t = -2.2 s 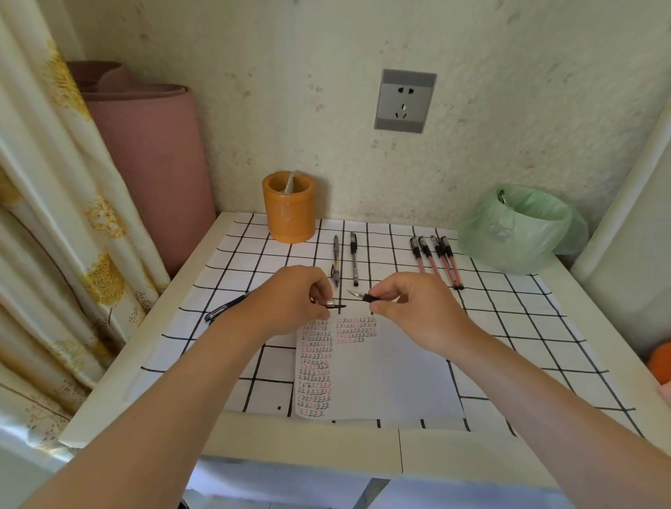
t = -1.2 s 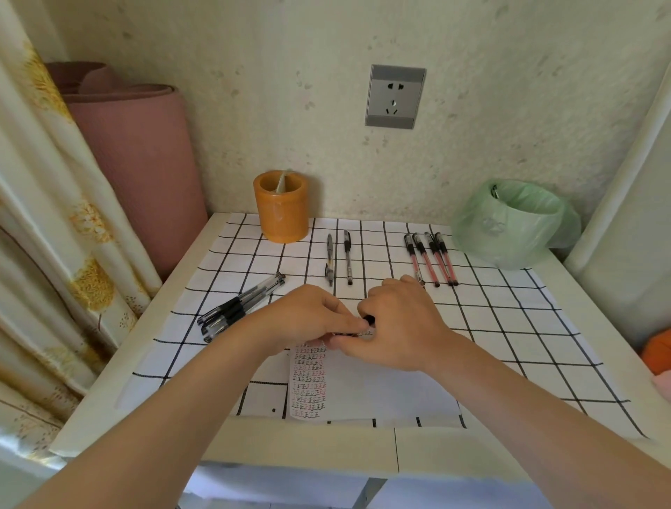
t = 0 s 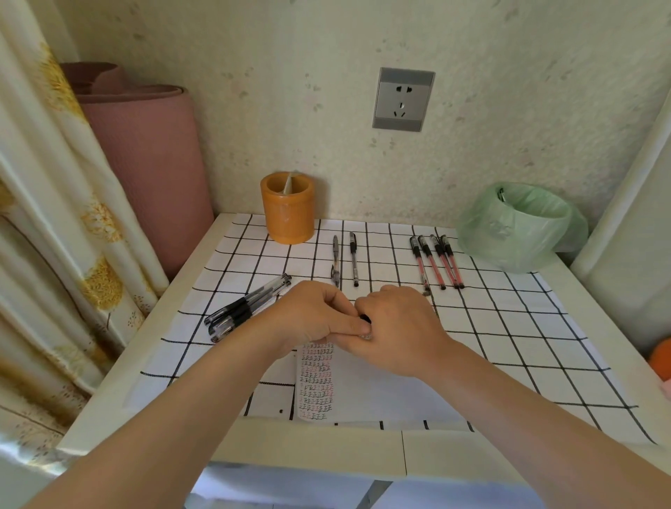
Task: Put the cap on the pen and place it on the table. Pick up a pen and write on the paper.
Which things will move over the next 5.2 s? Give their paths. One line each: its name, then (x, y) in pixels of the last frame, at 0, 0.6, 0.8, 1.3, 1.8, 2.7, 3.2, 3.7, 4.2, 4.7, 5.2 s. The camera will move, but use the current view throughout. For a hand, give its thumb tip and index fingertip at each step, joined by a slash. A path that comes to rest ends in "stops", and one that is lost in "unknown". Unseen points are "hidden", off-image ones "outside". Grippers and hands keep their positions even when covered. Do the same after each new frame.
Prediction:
clear gel pen with black grip: (396, 310) (362, 296) (339, 275) (367, 256) stops
clear gel pen with black grip: hidden hidden hidden hidden (263, 296) (303, 282) (374, 301) (388, 303) (395, 322) (406, 304) (414, 325)
clear pen cap with black clip: (363, 334) (334, 290) (306, 253) (363, 239) stops
clear pen cap with black clip: hidden hidden hidden hidden hidden (273, 283) (331, 294) (348, 296) (331, 327) (342, 326) (343, 327)
left hand: (372, 331)/(357, 323) (335, 280)/(334, 287) (310, 241)/(305, 240) (273, 303)/(275, 278) (250, 315)/(250, 291) (293, 289)/(286, 276) (345, 302)/(345, 292) (351, 306)/(355, 297) (330, 331)/(337, 323) (358, 350)/(361, 323) (362, 353)/(373, 322)
right hand: (327, 334)/(370, 331) (345, 314)/(349, 295) (366, 295)/(355, 285) (376, 278)/(381, 284) (287, 286)/(276, 280) (302, 286)/(286, 273) (347, 302)/(346, 306) (355, 298)/(353, 298) (400, 311)/(373, 292) (386, 318)/(374, 317) (376, 335)/(386, 335)

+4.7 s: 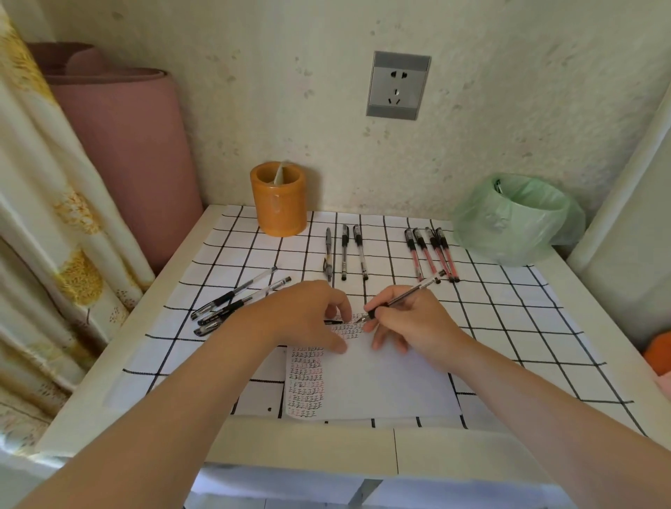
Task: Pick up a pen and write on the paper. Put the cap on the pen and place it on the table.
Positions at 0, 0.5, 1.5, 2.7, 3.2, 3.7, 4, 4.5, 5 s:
clear gel pen with black grip: (399, 298) (407, 319) (410, 321) (408, 325) (420, 294) (389, 293) (376, 299) (371, 297) (390, 299)
clear pen cap with black clip: (333, 321) (335, 322) (337, 322) (337, 322) (331, 322) (323, 300) (315, 292) (331, 297) (357, 333)
left hand: (349, 346)/(353, 318) (354, 348)/(365, 317) (355, 349)/(366, 315) (355, 350)/(367, 315) (340, 343)/(342, 305) (325, 309)/(324, 293) (317, 304)/(320, 289) (340, 301)/(340, 301) (364, 325)/(358, 336)
right hand: (378, 313)/(366, 311) (368, 330)/(379, 330) (369, 332)/(379, 330) (368, 337)/(375, 334) (381, 295)/(376, 289) (381, 273)/(370, 249) (364, 303)/(354, 298) (360, 295)/(345, 286) (334, 336)/(383, 329)

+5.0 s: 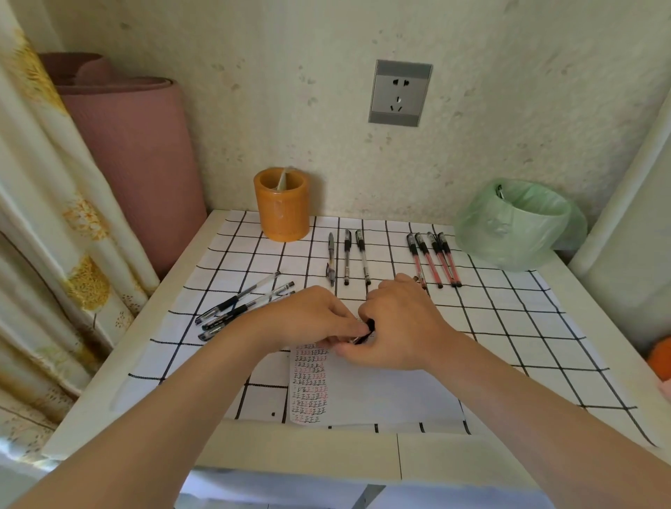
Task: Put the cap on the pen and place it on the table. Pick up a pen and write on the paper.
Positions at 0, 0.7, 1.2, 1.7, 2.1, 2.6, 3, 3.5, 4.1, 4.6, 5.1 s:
clear gel pen with black grip: (393, 304) (373, 265) (377, 257) (370, 257) (365, 257) stops
clear gel pen with black grip: (244, 316) (244, 316) (244, 316) (248, 313) (251, 311) (276, 297) (329, 299) (370, 300) (400, 293) (405, 321) (401, 328)
clear pen cap with black clip: (360, 338) (359, 245) (368, 238) (364, 237) stops
clear pen cap with black clip: (208, 335) (208, 335) (208, 335) (219, 325) (229, 317) (241, 307) (294, 302) (321, 299) (321, 323) (326, 334) (327, 332)
left hand: (368, 330)/(361, 340) (335, 290)/(336, 270) (329, 367)/(337, 309) (300, 310)/(305, 282) (240, 322)/(241, 306) (255, 305)/(253, 303) (305, 303)/(312, 299) (324, 301)/(330, 297) (342, 337)/(348, 308) (344, 352)/(361, 317) (352, 359)/(361, 329)
right hand: (337, 340)/(386, 334) (384, 275)/(379, 268) (382, 265)/(387, 269) (338, 254)/(331, 251) (256, 313)/(254, 305) (288, 295)/(277, 287) (309, 301)/(315, 304) (330, 298)/(331, 294) (361, 297)/(352, 291) (363, 336)/(371, 336) (363, 340)/(372, 340)

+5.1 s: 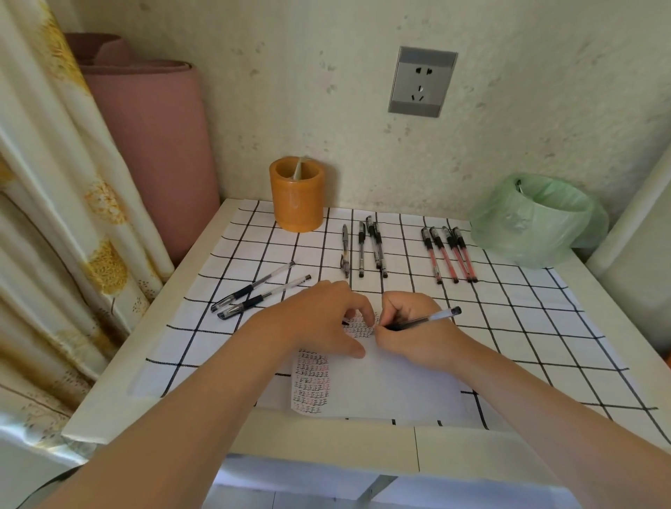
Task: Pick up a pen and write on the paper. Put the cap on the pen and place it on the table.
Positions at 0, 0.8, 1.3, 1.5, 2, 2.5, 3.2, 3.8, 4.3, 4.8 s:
clear gel pen with black grip: (420, 321) (422, 326) (421, 325) (421, 324) (431, 309) (398, 291) (390, 298) (397, 297) (399, 303) (386, 253)
clear pen cap with black clip: (345, 323) (345, 322) (345, 322) (345, 321) (340, 319) (335, 316) (331, 301) (356, 325) (368, 323) (364, 219)
left hand: (368, 351)/(377, 321) (367, 352)/(379, 317) (368, 352)/(380, 318) (368, 351)/(380, 318) (365, 351)/(379, 317) (328, 323)/(330, 312) (331, 311)/(334, 300) (362, 317)/(357, 335) (368, 320)/(363, 334) (303, 260)/(298, 243)
right hand: (379, 332)/(389, 332) (382, 336)/(389, 334) (382, 335)/(389, 334) (382, 337)/(388, 335) (385, 321)/(396, 322) (397, 285)/(374, 263) (369, 301)/(361, 296) (350, 325)/(376, 321) (337, 334)/(359, 307) (390, 265)/(382, 261)

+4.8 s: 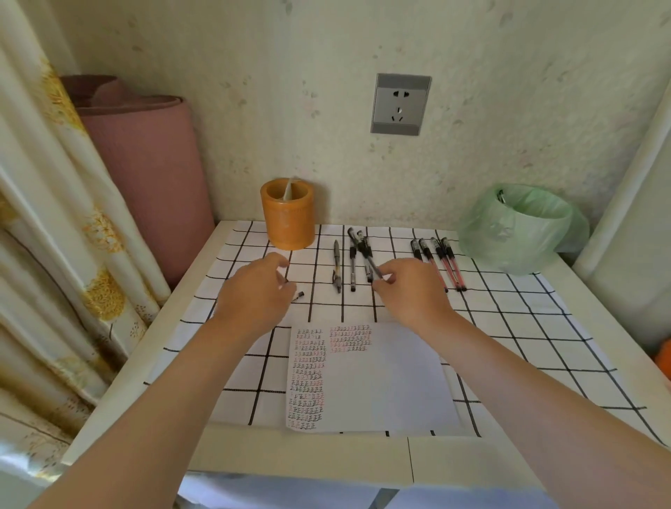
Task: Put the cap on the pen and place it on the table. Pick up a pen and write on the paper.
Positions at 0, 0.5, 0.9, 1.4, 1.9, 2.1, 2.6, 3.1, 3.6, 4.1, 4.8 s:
clear gel pen with black grip: (259, 313) (259, 313) (268, 311) (309, 295) (364, 303) (378, 310) (384, 312) (386, 306) (406, 315) (396, 332) (391, 337)
clear pen cap with black clip: (352, 235) (373, 246) stops
clear pen cap with black clip: hidden hidden hidden (282, 296) (334, 298) (342, 302) (345, 307) (333, 349) hidden hidden hidden
left hand: (294, 277)/(289, 261) (268, 306)/(275, 291) (264, 305)/(272, 301) (291, 300)/(294, 287) (333, 299)/(334, 299) (342, 303)/(345, 306) (338, 309)/(339, 311) (330, 340)/(336, 323) (345, 369)/(354, 320) (354, 367)/(362, 334) (353, 369)/(360, 334)
right hand: (379, 279)/(372, 275) (376, 272)/(387, 287) (337, 282)/(327, 266) (329, 291)/(320, 287) (342, 301)/(347, 304) (350, 306)/(355, 316) (345, 312)/(342, 297) (381, 312)/(366, 289) (370, 327)/(372, 322) (363, 345)/(373, 342) (364, 348)/(372, 345)

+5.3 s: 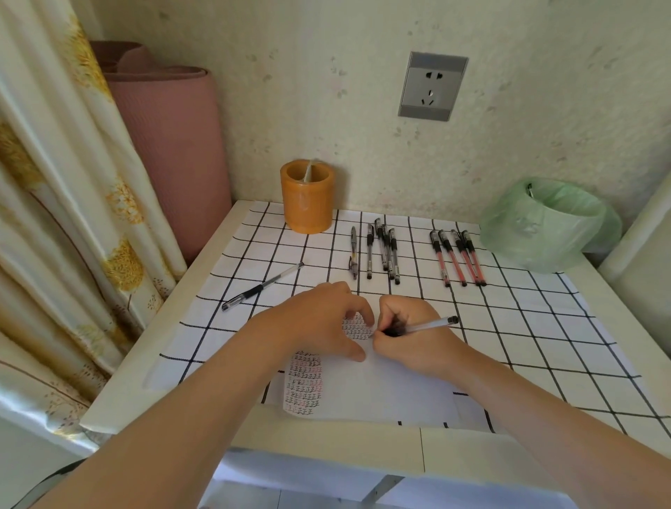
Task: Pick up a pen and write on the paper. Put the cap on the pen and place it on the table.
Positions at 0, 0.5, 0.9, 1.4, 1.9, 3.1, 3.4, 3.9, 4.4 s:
clear gel pen with black grip: (416, 327) (417, 329) (416, 327) (413, 290) (392, 298) (399, 298) (401, 299) (357, 287) (337, 253)
clear pen cap with black clip: hidden hidden hidden (331, 336) (337, 318) (362, 333) (370, 334) (324, 274) (327, 231)
left hand: (368, 356)/(376, 322) (368, 357)/(376, 321) (369, 357)/(377, 322) (325, 339)/(329, 308) (332, 321)/(333, 311) (378, 327)/(368, 331) (385, 325)/(373, 335) (325, 270)/(328, 274) (262, 281)/(259, 262)
right hand: (380, 338)/(388, 335) (380, 339)/(387, 338) (380, 341)/(390, 337) (396, 289)/(378, 268) (374, 301)/(368, 289) (344, 349)/(385, 327) (344, 345)/(396, 330) (360, 298)/(356, 279) (356, 275)/(350, 283)

